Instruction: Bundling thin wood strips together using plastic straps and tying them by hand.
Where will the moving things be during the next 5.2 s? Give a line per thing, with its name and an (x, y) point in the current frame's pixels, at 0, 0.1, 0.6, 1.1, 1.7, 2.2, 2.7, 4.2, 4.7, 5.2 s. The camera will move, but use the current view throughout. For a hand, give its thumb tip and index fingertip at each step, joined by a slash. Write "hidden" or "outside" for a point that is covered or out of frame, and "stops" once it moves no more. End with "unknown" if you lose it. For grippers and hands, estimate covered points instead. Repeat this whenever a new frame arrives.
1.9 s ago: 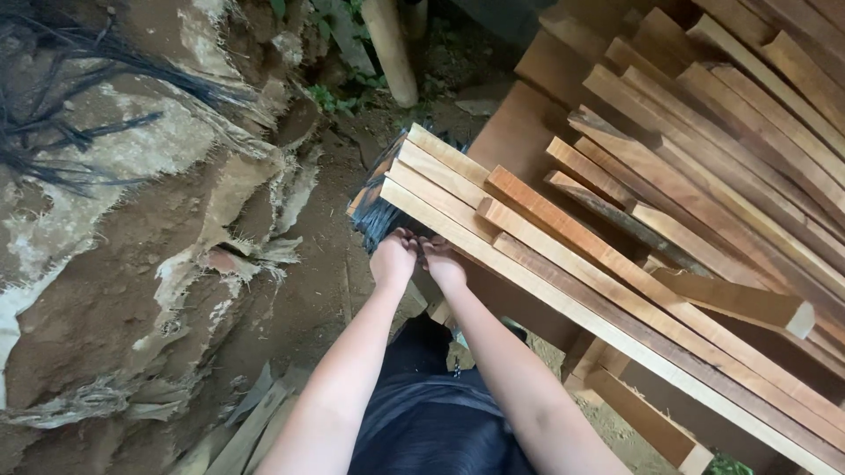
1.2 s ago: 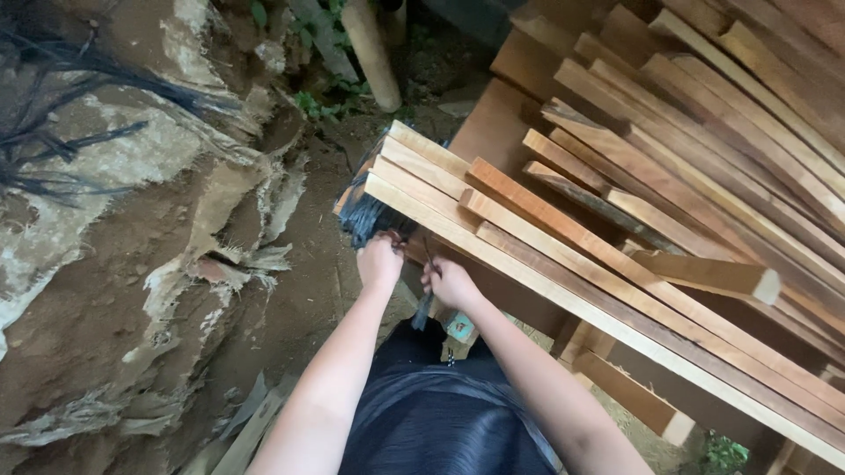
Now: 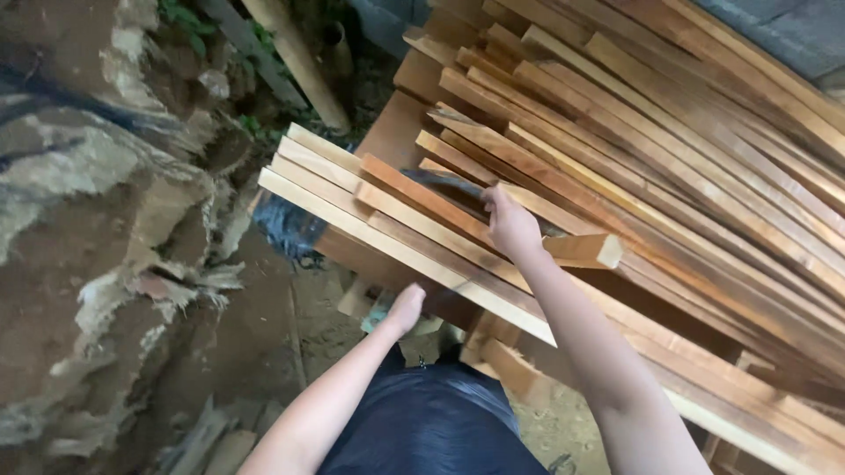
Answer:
black plastic strap: (491, 208) (512, 241) (490, 282) (490, 282) (490, 282) (484, 304) (466, 300) (469, 236) (478, 235) (481, 234)
left hand: (425, 291)/(424, 286) (410, 275)/(417, 277) (409, 271)/(425, 266) (416, 264)/(422, 264) (413, 271)/(413, 272) (415, 290)/(412, 288) (436, 312)/(436, 306) (502, 218)/(496, 220) (499, 231)/(480, 230) (497, 241)/(495, 239)
right hand: (490, 211)/(482, 201) (494, 216)/(486, 214) (452, 206)/(471, 222) (452, 200)/(466, 226) (455, 212)/(470, 223) (518, 299)/(497, 275) (504, 295)/(507, 291) (490, 242)/(487, 237) (500, 229)/(496, 239) (493, 236)/(489, 233)

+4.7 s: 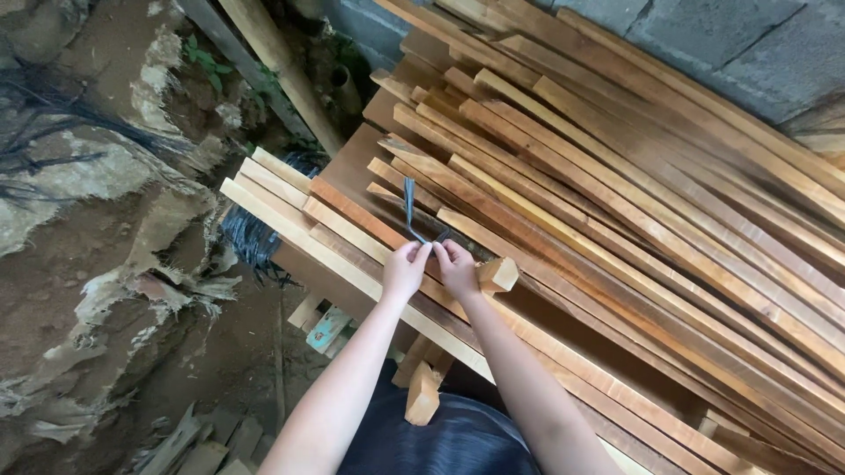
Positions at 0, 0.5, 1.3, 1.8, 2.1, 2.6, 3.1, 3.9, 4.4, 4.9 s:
black plastic strap: (422, 251) (423, 249) (425, 248) (426, 252) (421, 249) (418, 255) (418, 253) (425, 260) (417, 271) (418, 268)
left hand: (434, 246)/(422, 246) (427, 254)/(426, 252) (431, 242)/(422, 243) (432, 257)/(429, 252) (429, 251)/(426, 248) (427, 249)/(423, 245) (420, 239)/(426, 243) (423, 263)/(423, 282) (418, 280)/(412, 251) (417, 274)/(412, 254)
right hand: (438, 244)/(433, 254) (432, 251)/(429, 248) (435, 245)/(431, 258) (436, 244)/(437, 248) (431, 256)/(431, 240) (436, 261)/(435, 239) (435, 245)/(429, 249) (435, 246)/(434, 252) (435, 242)/(429, 250) (439, 239)/(433, 247)

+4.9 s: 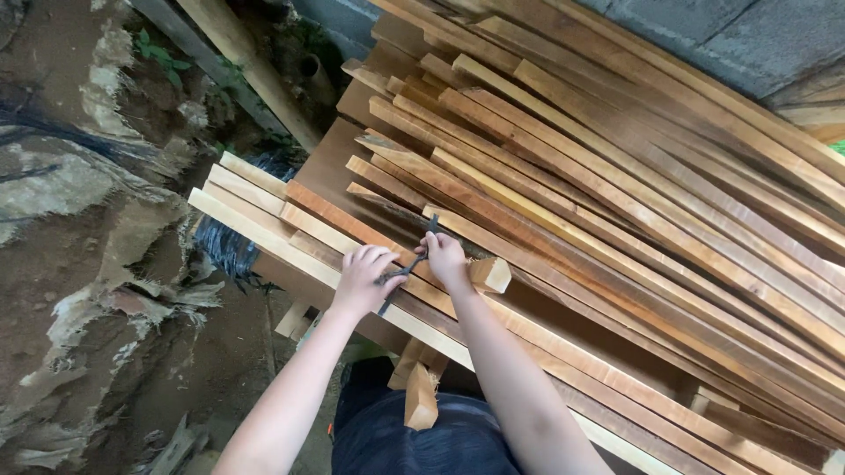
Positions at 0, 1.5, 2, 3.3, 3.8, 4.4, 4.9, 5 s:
black plastic strap: (407, 268) (412, 250) (411, 245) (409, 261) (408, 242) (406, 241) (416, 254) (415, 249)
left hand: (406, 278)/(399, 258) (410, 251)/(411, 255) (412, 253)/(407, 264) (403, 258)/(408, 243) (401, 241)/(401, 249) (402, 243)/(401, 254) (411, 251)/(407, 263) (411, 251)/(405, 264)

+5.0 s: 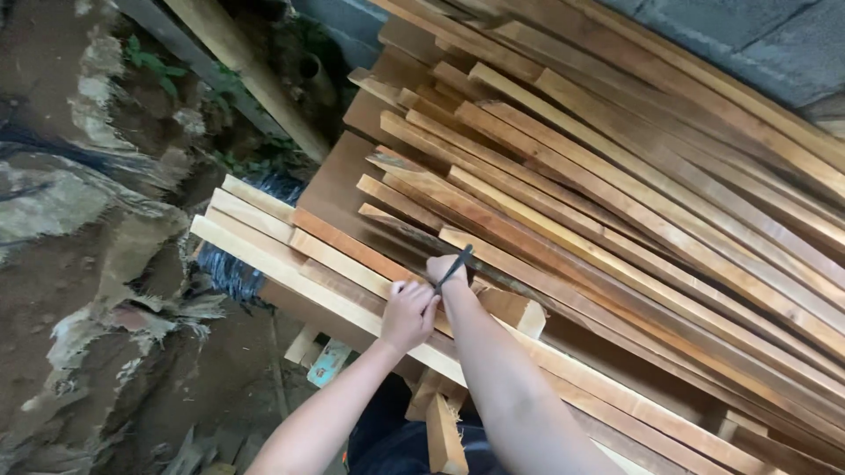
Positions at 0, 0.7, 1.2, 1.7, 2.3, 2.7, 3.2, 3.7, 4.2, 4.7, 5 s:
black plastic strap: (438, 285) (437, 286) (436, 284) (425, 275) (429, 289) (429, 297) (431, 296) (429, 301) (428, 296) (431, 296) (434, 291)
left hand: (440, 297)/(433, 309) (439, 294)/(430, 308) (437, 290)/(430, 304) (427, 279)/(432, 281) (424, 278)/(433, 270) (420, 290)/(426, 286) (435, 282)/(433, 280) (436, 288)/(429, 290) (444, 277)/(436, 283) (443, 264)/(438, 270) (441, 251)/(438, 255)
right hand: (435, 266)/(438, 276) (434, 265)/(429, 272) (433, 267)/(431, 274) (425, 263)/(434, 258) (433, 275)/(427, 276) (437, 274)/(435, 282) (435, 278)/(444, 270) (438, 287)/(437, 288) (435, 297)/(444, 291) (443, 292)/(449, 293) (436, 306)/(444, 310)

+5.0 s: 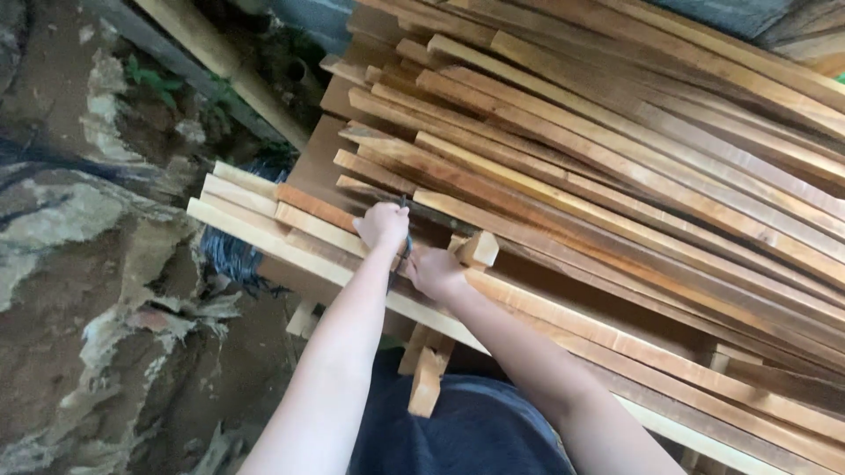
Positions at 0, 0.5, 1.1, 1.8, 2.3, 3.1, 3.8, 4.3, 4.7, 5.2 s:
bundle of thin wood strips: (504, 330) (504, 330) (504, 330) (504, 330) (504, 330) (503, 324) (505, 322) (503, 318) (517, 313) (505, 309)
left hand: (405, 212)/(405, 218) (411, 206)/(403, 207) (412, 219)/(407, 220) (413, 233)/(411, 235) (411, 235)/(409, 239) (363, 268)/(348, 288) (355, 258)/(363, 274) (366, 260)/(369, 292) (367, 269)/(367, 298) (264, 280)/(267, 277)
right hand: (409, 266)/(419, 270) (410, 268)/(422, 272) (408, 232)/(405, 234) (416, 200)/(408, 213) (418, 198)/(409, 210) (366, 239)/(404, 245) (370, 240)/(400, 241) (382, 250)/(400, 227) (393, 247)/(401, 225) (252, 303)/(259, 289)

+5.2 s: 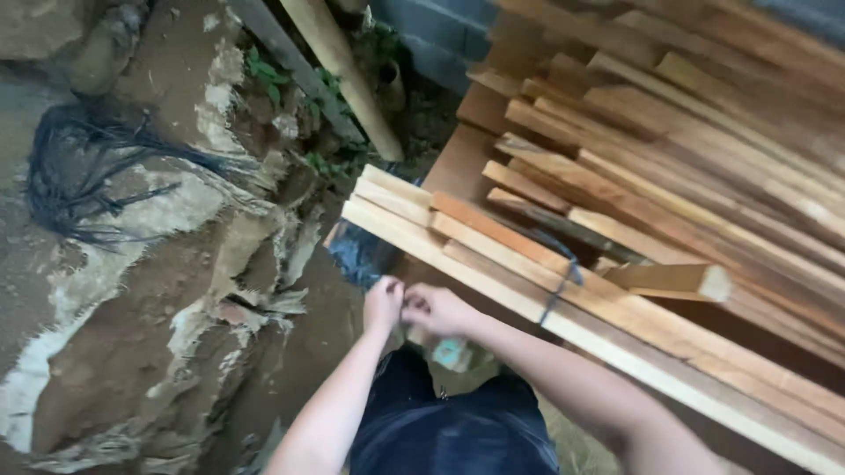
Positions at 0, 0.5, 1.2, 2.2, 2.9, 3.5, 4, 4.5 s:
bundle of thin wood strips: (667, 340) (667, 340) (667, 340) (667, 340) (667, 340) (667, 340) (667, 340) (676, 397)
black plastic strap: hidden hidden (396, 267) (392, 271) (409, 276) (642, 347) (724, 447) (747, 462)
left hand: (402, 289)/(400, 286) (380, 267)/(382, 260) (387, 264)/(382, 262) (385, 274)/(383, 264) (384, 275)/(375, 265) (559, 359)/(563, 329) (564, 371)/(561, 332) (634, 366)/(613, 330)
right hand: (409, 315)/(410, 300) (388, 245)/(410, 265) (406, 269)/(410, 268) (397, 261)/(405, 273) (436, 285)/(434, 290) (642, 355)/(634, 351) (731, 460)/(745, 437) (746, 473)/(740, 445)

